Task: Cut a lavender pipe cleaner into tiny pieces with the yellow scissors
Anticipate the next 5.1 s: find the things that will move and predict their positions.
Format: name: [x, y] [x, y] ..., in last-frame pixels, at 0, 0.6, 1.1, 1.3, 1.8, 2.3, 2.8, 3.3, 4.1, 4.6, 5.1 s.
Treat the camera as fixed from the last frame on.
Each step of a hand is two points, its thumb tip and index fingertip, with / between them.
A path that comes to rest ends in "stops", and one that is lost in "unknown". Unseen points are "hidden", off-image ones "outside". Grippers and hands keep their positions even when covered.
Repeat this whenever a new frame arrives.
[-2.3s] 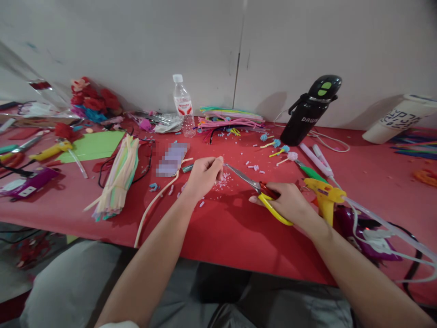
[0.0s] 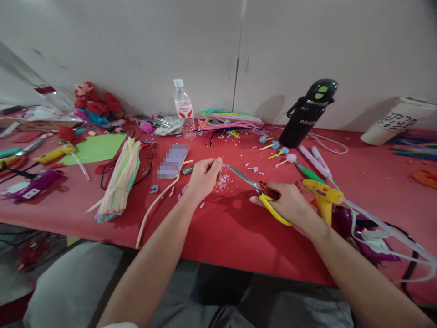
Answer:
yellow-handled scissors: [260, 189] [262, 188] [267, 182] [270, 179] [278, 169] [275, 171] [266, 179] [261, 187] stops
left hand: [221, 160]/[218, 177] [222, 160]/[218, 178] [210, 189]/[196, 197] [214, 171]/[202, 182] [247, 167]/[241, 167] [247, 161]/[244, 161] [227, 163]/[225, 164] [225, 161]/[221, 170] stops
right hand: [254, 199]/[275, 201] [255, 197]/[278, 199] [259, 192]/[283, 195] [262, 188]/[285, 192] [273, 179]/[284, 176] [270, 179]/[284, 181] [262, 188]/[279, 191] [255, 197]/[275, 198] stops

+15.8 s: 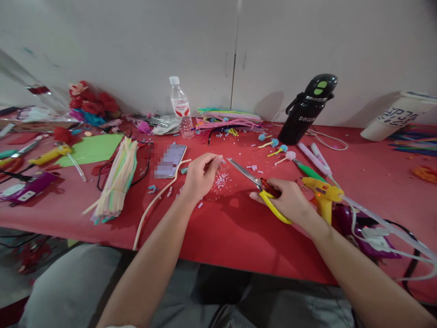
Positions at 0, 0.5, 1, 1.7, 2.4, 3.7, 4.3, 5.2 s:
yellow-handled scissors: [260, 185] [260, 185] [260, 185] [264, 179] [279, 167] [259, 184] stops
left hand: [222, 159]/[222, 167] [221, 158]/[222, 166] [221, 158]/[219, 170] [200, 173]/[194, 180] [247, 168]/[244, 167] [220, 166]/[218, 167] stops
right hand: [254, 197]/[274, 197] [254, 196]/[272, 197] [254, 197]/[273, 198] [258, 192]/[281, 194] [266, 178]/[282, 180] [253, 198]/[268, 194] [253, 197]/[268, 195] [253, 199]/[272, 198]

